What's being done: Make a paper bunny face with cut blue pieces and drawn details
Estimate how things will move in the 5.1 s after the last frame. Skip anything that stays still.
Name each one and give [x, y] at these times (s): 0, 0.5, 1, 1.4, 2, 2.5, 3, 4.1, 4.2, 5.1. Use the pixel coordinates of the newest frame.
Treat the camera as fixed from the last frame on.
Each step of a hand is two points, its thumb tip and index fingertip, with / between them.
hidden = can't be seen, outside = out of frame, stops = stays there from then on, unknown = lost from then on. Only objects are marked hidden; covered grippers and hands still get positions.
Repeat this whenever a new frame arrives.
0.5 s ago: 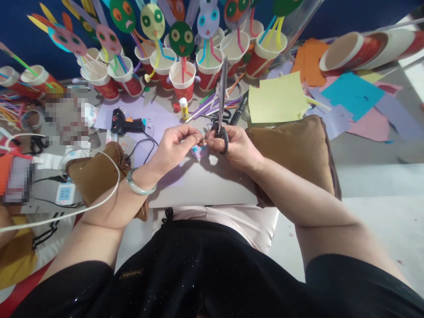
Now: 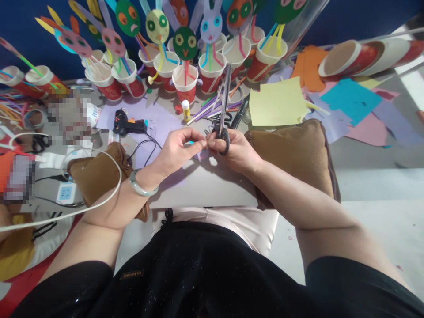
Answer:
black-handled scissors: [223, 121] [224, 121] [216, 136] [207, 136] [207, 136] [207, 137] [206, 137] [218, 133] [220, 125] [204, 136]
tiny blue paper piece: [207, 140] [207, 141] [200, 132] [193, 129] stops
left hand: [214, 144]/[204, 144] [214, 144]/[205, 145] [199, 133]/[197, 134] [195, 126]/[194, 130] [195, 129]/[194, 131] [194, 130]/[193, 130] [195, 130]/[192, 129] [194, 128]/[191, 129] [193, 127]/[191, 129] [197, 127]/[194, 129]
right hand: [205, 142]/[212, 146] [206, 142]/[212, 146] [199, 152]/[219, 144] [201, 153]/[220, 143] [201, 156]/[222, 146] [200, 157]/[222, 148] [201, 157]/[224, 148] [204, 148]/[225, 144] [207, 148]/[222, 144] [196, 153]/[218, 147]

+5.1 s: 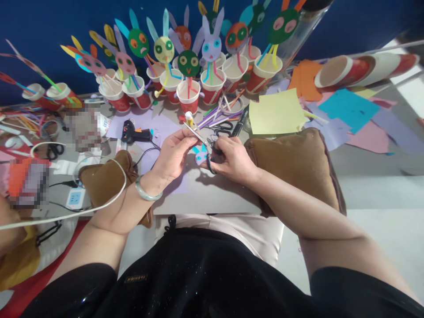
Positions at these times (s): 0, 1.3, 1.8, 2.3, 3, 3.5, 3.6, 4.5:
black-handled scissors: [206, 145] [235, 123] [229, 130] [224, 132] [226, 129] [225, 130] [226, 129] [223, 131]
tiny blue paper piece: [198, 139] [201, 141] [208, 149] stops
left hand: [200, 136]/[197, 139] [202, 141]/[199, 143] [207, 150]/[205, 152] [207, 152]/[205, 155] [210, 151]/[205, 152] [206, 151]/[204, 152] [206, 151]/[205, 153] [206, 151]/[206, 156]
right hand: [199, 160]/[220, 154] [218, 137]/[221, 150] [207, 150]/[212, 152] [204, 153]/[213, 156] [207, 150]/[213, 154] [205, 153]/[212, 155] stops

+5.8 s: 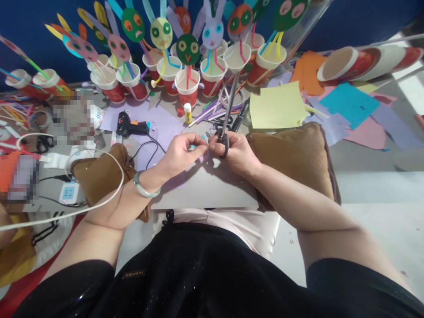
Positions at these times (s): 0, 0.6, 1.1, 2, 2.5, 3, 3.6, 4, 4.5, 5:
black-handled scissors: [227, 123] [228, 122] [226, 122] [216, 139] [206, 139] stops
tiny blue paper piece: [208, 145] [209, 144] [208, 145] [203, 137] [195, 133] stops
left hand: [209, 147]/[206, 150] [211, 146]/[206, 150] [209, 147]/[205, 152] [203, 137]/[200, 140] [195, 129]/[195, 133] [196, 130]/[195, 135] stops
right hand: [206, 144]/[213, 147] [206, 144]/[212, 146] [206, 145]/[212, 147] [199, 156]/[221, 147] stops

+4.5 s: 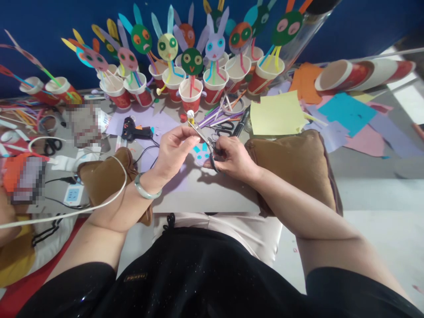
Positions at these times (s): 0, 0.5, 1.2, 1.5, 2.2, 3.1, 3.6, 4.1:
black-handled scissors: [209, 143] [208, 144] [209, 144] [223, 137] [224, 133] [226, 130] [218, 144] [219, 146]
tiny blue paper piece: [200, 137] [200, 137] [199, 138] [202, 138] [211, 154] [212, 152] [207, 146] [203, 145]
left hand: [202, 135]/[199, 138] [202, 135]/[199, 139] [201, 134]/[197, 140] [204, 137]/[200, 141] [211, 155]/[208, 157] [210, 154]/[209, 157] [208, 148]/[205, 149] [205, 144]/[202, 142]
right hand: [200, 161]/[222, 154] [200, 160]/[222, 154] [201, 161]/[223, 154] [208, 151]/[227, 150] [209, 154]/[218, 154] [211, 152]/[216, 152] [216, 164]/[233, 150] [218, 164]/[234, 151]

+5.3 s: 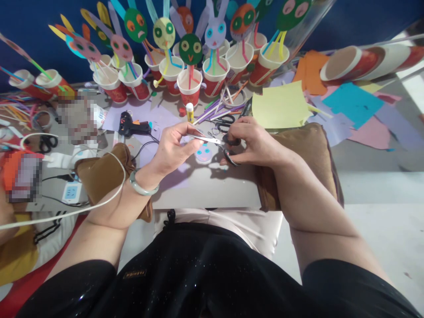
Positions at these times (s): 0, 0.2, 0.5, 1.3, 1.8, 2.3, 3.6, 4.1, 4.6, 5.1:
black-handled scissors: [219, 142] [218, 142] [219, 142] [220, 143] [220, 143] [261, 92] [211, 138] [211, 138] [212, 136] [217, 133]
tiny blue paper piece: [203, 141] [203, 141] [203, 141] [204, 143] [204, 143] [203, 137] [201, 132] stops
left hand: [205, 139]/[202, 138] [205, 139]/[201, 139] [205, 139]/[201, 139] [204, 142]/[202, 141] [204, 142]/[203, 140] [202, 136]/[200, 140] [201, 132]/[197, 133] stops
right hand: [219, 160]/[236, 148] [219, 161]/[236, 148] [219, 160]/[237, 148] [220, 160]/[239, 147] [221, 158]/[239, 147] [246, 109]/[248, 126] [203, 155]/[226, 147] [204, 155]/[226, 147] [205, 153]/[227, 146] [205, 147]/[228, 143]

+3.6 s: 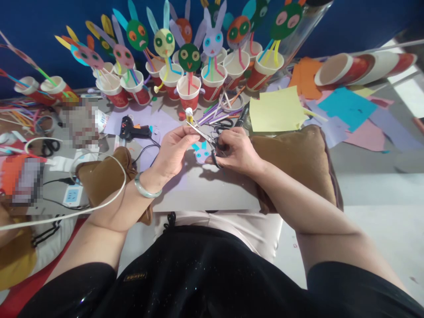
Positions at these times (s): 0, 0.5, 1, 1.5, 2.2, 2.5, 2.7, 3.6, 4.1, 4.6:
black-handled scissors: [210, 141] [210, 141] [211, 139] [216, 136] [212, 137] [211, 138] [210, 137] [218, 135] [220, 134] [223, 134]
right hand: [203, 158]/[224, 150] [203, 158]/[225, 150] [204, 156]/[225, 149] [205, 150]/[227, 146] [204, 150]/[225, 147] [204, 150]/[225, 147] [204, 151]/[224, 148] [207, 144]/[227, 145] [208, 143]/[226, 145] [211, 140]/[226, 144]

